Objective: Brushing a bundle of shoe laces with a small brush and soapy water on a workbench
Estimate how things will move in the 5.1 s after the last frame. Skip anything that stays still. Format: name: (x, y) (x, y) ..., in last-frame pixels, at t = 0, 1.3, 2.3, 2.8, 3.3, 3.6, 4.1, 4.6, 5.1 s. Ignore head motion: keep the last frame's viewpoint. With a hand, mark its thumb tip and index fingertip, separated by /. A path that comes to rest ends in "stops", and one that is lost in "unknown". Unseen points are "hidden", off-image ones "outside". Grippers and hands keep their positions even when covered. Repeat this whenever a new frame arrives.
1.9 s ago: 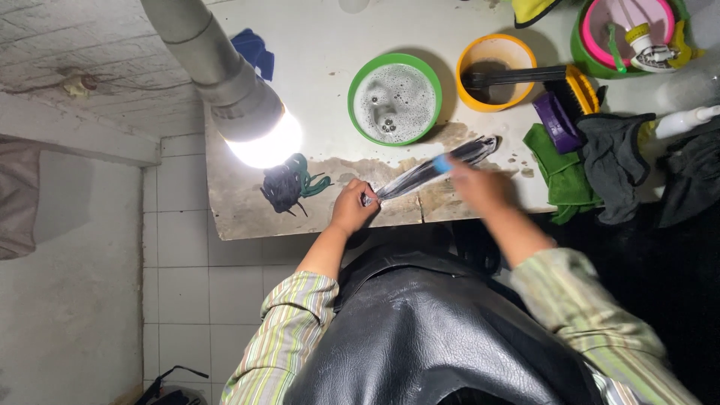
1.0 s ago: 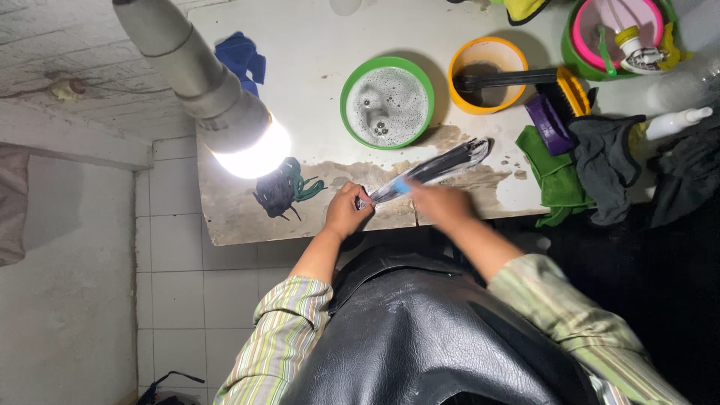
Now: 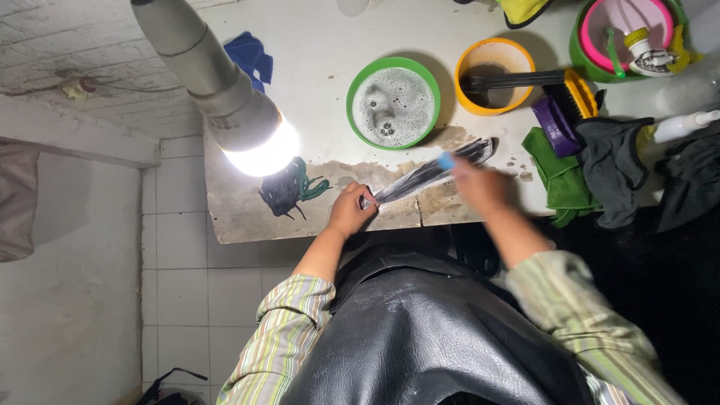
small blue brush: (448, 162) (397, 184) (387, 192) (398, 186) (412, 179) (474, 143) (441, 150) (493, 129) (421, 130)
left hand: (375, 208)/(369, 203) (376, 207)/(369, 201) (376, 209)/(369, 203) (377, 209)/(370, 204) (378, 209)/(371, 203) (380, 201)/(377, 193) (404, 162)/(411, 153) (399, 182)/(396, 188) (396, 184)/(390, 183)
right hand: (458, 182)/(450, 163) (410, 195)/(396, 175) (400, 200)/(387, 188) (411, 196)/(398, 181) (423, 191)/(411, 174) (468, 152)/(473, 122) (413, 176)/(417, 159) (455, 132)/(470, 137) (428, 141)/(428, 127)

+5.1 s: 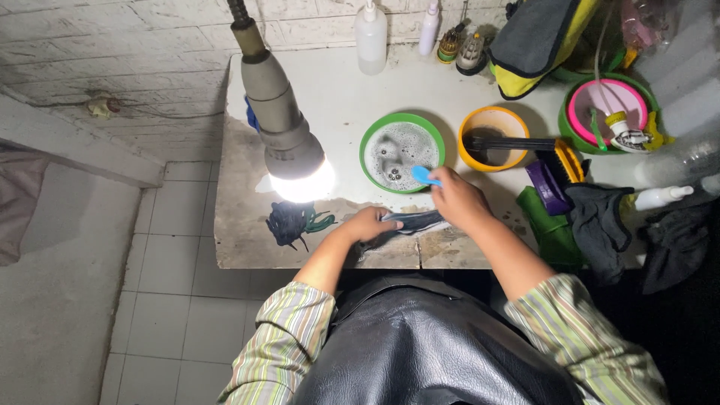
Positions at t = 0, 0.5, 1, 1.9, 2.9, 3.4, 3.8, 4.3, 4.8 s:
soapy dark gray shoelace bundle: (419, 220) (419, 206) (404, 218) (426, 216) (407, 225) (406, 223) (406, 221) (411, 222) (418, 203)
small blue brush: (428, 178) (399, 164) (410, 193) (408, 230) (412, 233) (412, 233) (400, 235) (399, 239) (465, 208)
left hand: (400, 225)/(393, 224) (397, 203)/(391, 213) (388, 215)/(387, 224) (385, 241)/(381, 244) (370, 242)/(374, 248) (371, 239)/(375, 244) (373, 240)/(375, 237) (378, 244)/(381, 256) (387, 222)/(384, 231)
right hand: (433, 188)/(433, 176) (411, 161)/(403, 156) (421, 199)/(419, 189) (420, 242)/(414, 232) (415, 245)/(418, 237) (421, 242)/(417, 229) (406, 248)/(404, 234) (395, 252)/(390, 229) (443, 224)/(450, 188)

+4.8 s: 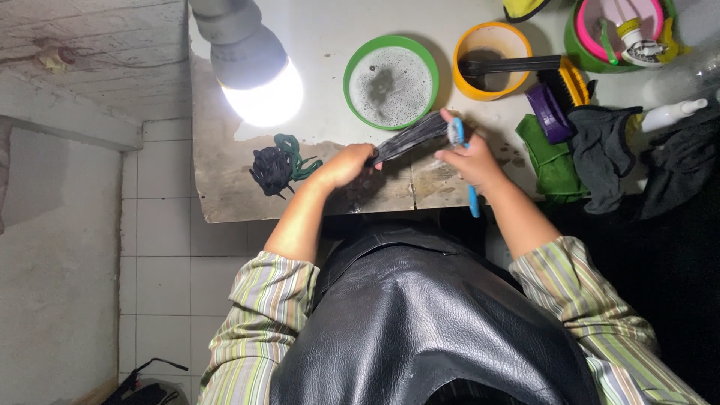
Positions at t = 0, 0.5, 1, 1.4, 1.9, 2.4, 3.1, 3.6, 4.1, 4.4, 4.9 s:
soapy dark gray shoelace bundle: (411, 137) (419, 151) (416, 156) (404, 167) (414, 157) (415, 156) (416, 159) (416, 158) (415, 156) (404, 168) (413, 162)
small blue brush: (461, 139) (385, 169) (384, 164) (415, 140) (383, 166) (377, 177) (461, 126) (441, 140) (409, 169) (406, 161) (376, 202)
left hand: (378, 160)/(376, 170) (376, 181)/(373, 193) (372, 183)/(371, 188) (372, 183)/(370, 188) (373, 182)/(369, 187) (373, 183)/(370, 188) (373, 185)/(370, 189) (374, 187)/(368, 191) (368, 177)/(368, 187) (369, 182)/(379, 197) (383, 177)/(383, 194)
right hand: (439, 158)/(445, 118) (396, 174)/(382, 157) (394, 167)/(386, 156) (412, 152)/(416, 150) (391, 174)/(384, 165) (385, 181)/(376, 174) (464, 134)/(459, 120) (444, 147)/(438, 133) (420, 176)/(417, 167) (414, 174)/(409, 164) (381, 211)/(376, 185)

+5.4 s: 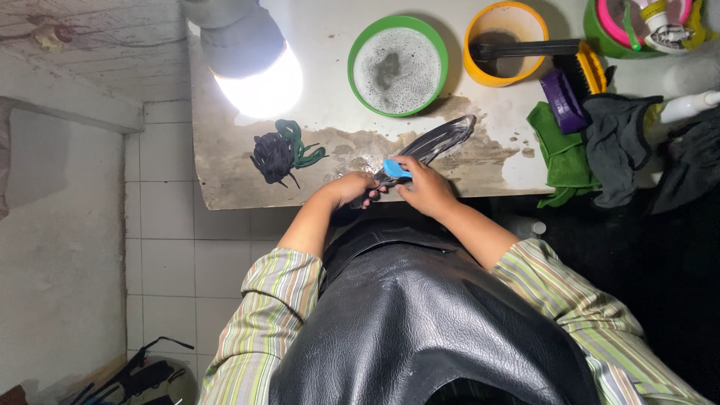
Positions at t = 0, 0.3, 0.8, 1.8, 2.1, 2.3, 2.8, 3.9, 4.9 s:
small blue brush: (396, 170) (385, 177) (398, 161) (460, 119) (424, 139) (442, 120) (407, 147) (414, 160) (440, 139)
right hand: (398, 188)/(394, 159) (393, 189)/(384, 162) (399, 173)/(394, 147) (464, 128)/(461, 110) (431, 153)/(419, 137) (447, 133)/(442, 112) (417, 161)/(410, 139) (426, 174)/(418, 163) (450, 153)/(442, 145)

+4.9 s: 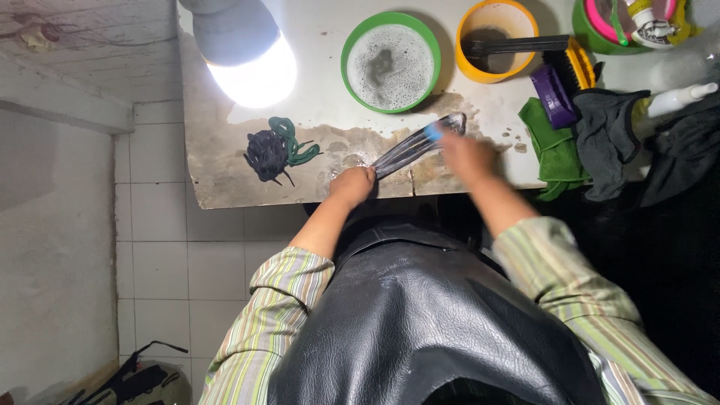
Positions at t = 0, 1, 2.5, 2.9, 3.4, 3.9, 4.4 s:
small blue brush: (435, 133) (449, 126) (442, 109) (463, 107) (448, 124) (444, 122) (436, 128)
right hand: (445, 147)/(437, 139) (458, 133)/(452, 117) (454, 122)/(447, 104) (472, 116)/(465, 100) (462, 135)/(449, 118) (452, 134)/(441, 118) (445, 144)/(436, 125)

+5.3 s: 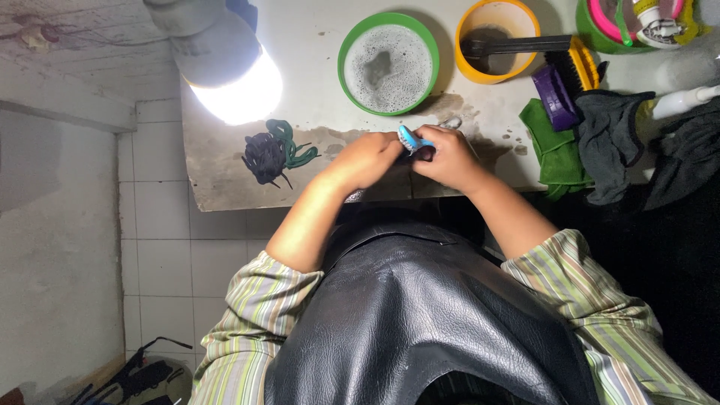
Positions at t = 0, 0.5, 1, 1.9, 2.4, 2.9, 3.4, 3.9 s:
soapy dark gray shoelace bundle: (412, 155) (414, 139) (405, 151) (414, 148) (414, 149) (406, 152) (418, 139) (413, 145)
small blue brush: (414, 142) (455, 113) (417, 136) (447, 120) (440, 129) (421, 140) (397, 150) (379, 161)
left hand: (399, 139)/(402, 153) (383, 167)/(392, 166) (378, 164)/(373, 177) (375, 170)/(369, 174) stops
right hand: (418, 154)/(411, 145) (438, 116)/(427, 110) (428, 144)/(428, 119) (455, 135)/(445, 110) (449, 146)/(441, 120) (435, 154)/(424, 130) (414, 167)/(397, 147) (393, 173)/(383, 161)

